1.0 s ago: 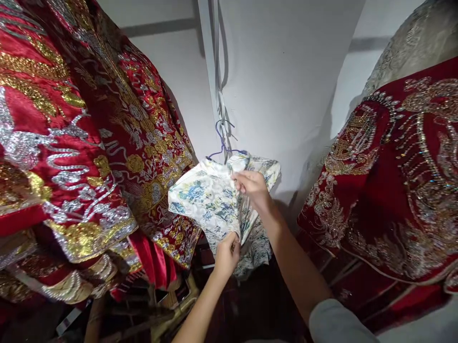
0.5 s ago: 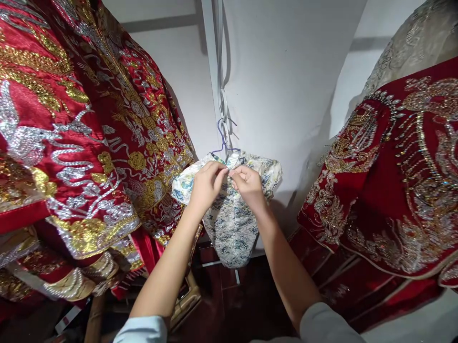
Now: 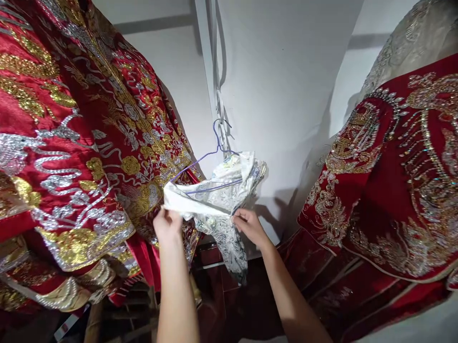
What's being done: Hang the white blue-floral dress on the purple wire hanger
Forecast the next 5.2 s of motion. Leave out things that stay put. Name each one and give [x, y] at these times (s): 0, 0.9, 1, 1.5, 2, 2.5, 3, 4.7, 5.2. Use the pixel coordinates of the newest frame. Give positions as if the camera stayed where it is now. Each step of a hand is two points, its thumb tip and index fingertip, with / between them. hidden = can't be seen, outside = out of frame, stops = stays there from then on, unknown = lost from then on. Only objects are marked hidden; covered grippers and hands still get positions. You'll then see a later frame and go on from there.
white blue-floral dress: [222, 212] [246, 248] [238, 245] [235, 221] [230, 215] [241, 225] [233, 218] [227, 238] [201, 248]
purple wire hanger: [217, 164] [217, 164] [217, 164] [217, 164] [217, 164] [217, 164] [217, 164] [179, 172] [219, 188]
left hand: [165, 195]/[170, 195] [229, 239]/[225, 249] [215, 233]/[210, 244] [181, 188]/[183, 186] [194, 174]/[197, 174] [191, 208]/[190, 208] [178, 186]/[184, 184] [186, 166]/[186, 168] [227, 174]/[234, 178]
right hand: [233, 218]/[236, 224] [247, 197]/[242, 189] [242, 189]/[237, 184] [257, 181]/[270, 185] [260, 180]/[273, 184] [259, 178]/[272, 184] [255, 181]/[259, 185] [257, 194]/[235, 195] [276, 186]/[276, 196]

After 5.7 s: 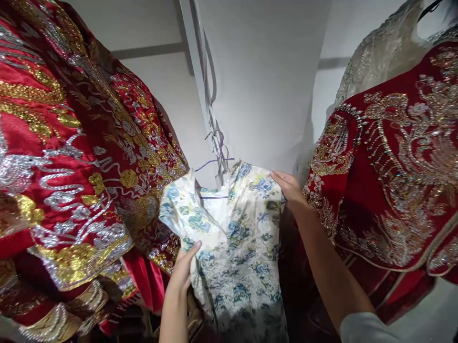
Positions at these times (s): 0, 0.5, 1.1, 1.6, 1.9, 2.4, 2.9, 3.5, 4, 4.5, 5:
white blue-floral dress: [230, 243] [218, 222] [231, 226] [235, 221] [232, 221] [222, 223] [226, 214] [228, 213] [223, 208] [241, 209] [244, 233]
purple wire hanger: [220, 183] [224, 170] stops
right hand: [269, 172]/[267, 175] [235, 230]/[239, 246] [247, 227]/[250, 239] [245, 229]/[249, 239] [243, 231]/[248, 242] [241, 238]/[245, 251] [234, 208]/[234, 216] [229, 177]/[229, 186] [229, 205]/[235, 213] [239, 218]/[243, 228] [248, 230]/[255, 238]

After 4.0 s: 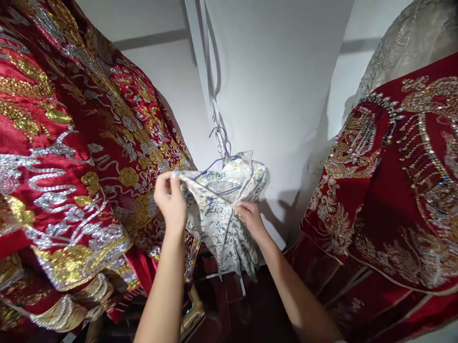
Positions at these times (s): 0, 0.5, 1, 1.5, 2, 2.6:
white blue-floral dress: [225, 210] [245, 210] [248, 236] [249, 259] [257, 264] [229, 240]
left hand: [177, 177]/[181, 178] [199, 216]/[199, 210] [222, 219]/[221, 219] [242, 236]/[244, 237] [247, 257]/[246, 246] [190, 231]/[192, 233]
right hand: [232, 206]/[238, 216] [242, 220]/[246, 231] [252, 232]/[259, 242] [253, 225]/[233, 238] [246, 236]/[245, 237] unknown

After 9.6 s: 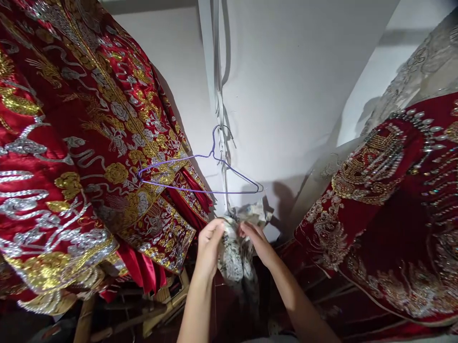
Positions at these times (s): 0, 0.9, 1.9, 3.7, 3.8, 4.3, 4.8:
white blue-floral dress: [238, 248] [250, 240] [240, 219] [224, 232] [222, 233] [206, 225] [213, 221]
left hand: [223, 222]/[225, 224] [229, 262]/[219, 277] [185, 175]/[188, 166] [189, 248]/[188, 237] [193, 250]/[187, 241] [210, 253]/[210, 244] [210, 244]/[188, 237]
right hand: [240, 226]/[240, 237] [247, 178]/[242, 176] [254, 174]/[251, 180] [297, 179]/[287, 185] [293, 186]/[285, 190] [230, 231]/[230, 242] [237, 237]/[241, 246]

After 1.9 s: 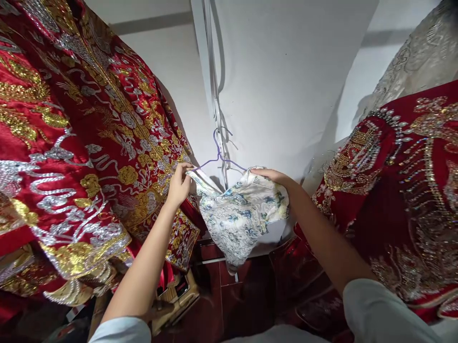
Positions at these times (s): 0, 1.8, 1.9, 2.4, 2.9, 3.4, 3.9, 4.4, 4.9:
white blue-floral dress: [240, 214] [225, 227] [224, 228] [209, 221] [215, 217] [229, 204] [227, 205] [221, 211] [222, 210]
left hand: [188, 176]/[190, 167] [193, 242]/[192, 233] [197, 245]/[191, 237] [213, 247]/[213, 240] [213, 239]/[192, 233] [237, 233]/[240, 236] [243, 243]/[245, 246] [244, 248]/[248, 251] [245, 249]/[250, 252]
right hand: [250, 171]/[249, 178] [290, 175]/[282, 182] [287, 182]/[281, 186] [231, 226]/[231, 236] [238, 231]/[241, 239] [235, 184]/[235, 192] [233, 181]/[236, 193] [234, 181]/[239, 184] [229, 184]/[230, 178]

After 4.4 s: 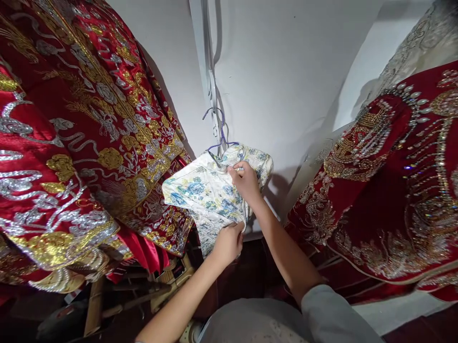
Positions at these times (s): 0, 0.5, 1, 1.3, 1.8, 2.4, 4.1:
white blue-floral dress: [216, 198] [217, 197] [218, 198] [216, 198] [215, 201] [213, 198] [235, 219]
left hand: [239, 234]/[242, 237] [240, 235]/[245, 237] [239, 234]/[245, 236] [239, 234]/[245, 236] [239, 235]/[240, 241] [216, 193]/[217, 179] [197, 200]/[199, 203]
right hand: [229, 167]/[235, 170] [224, 170]/[226, 164] [229, 173]/[226, 163] [228, 174]/[227, 170] [225, 173]/[225, 169] [223, 177]/[226, 178] unknown

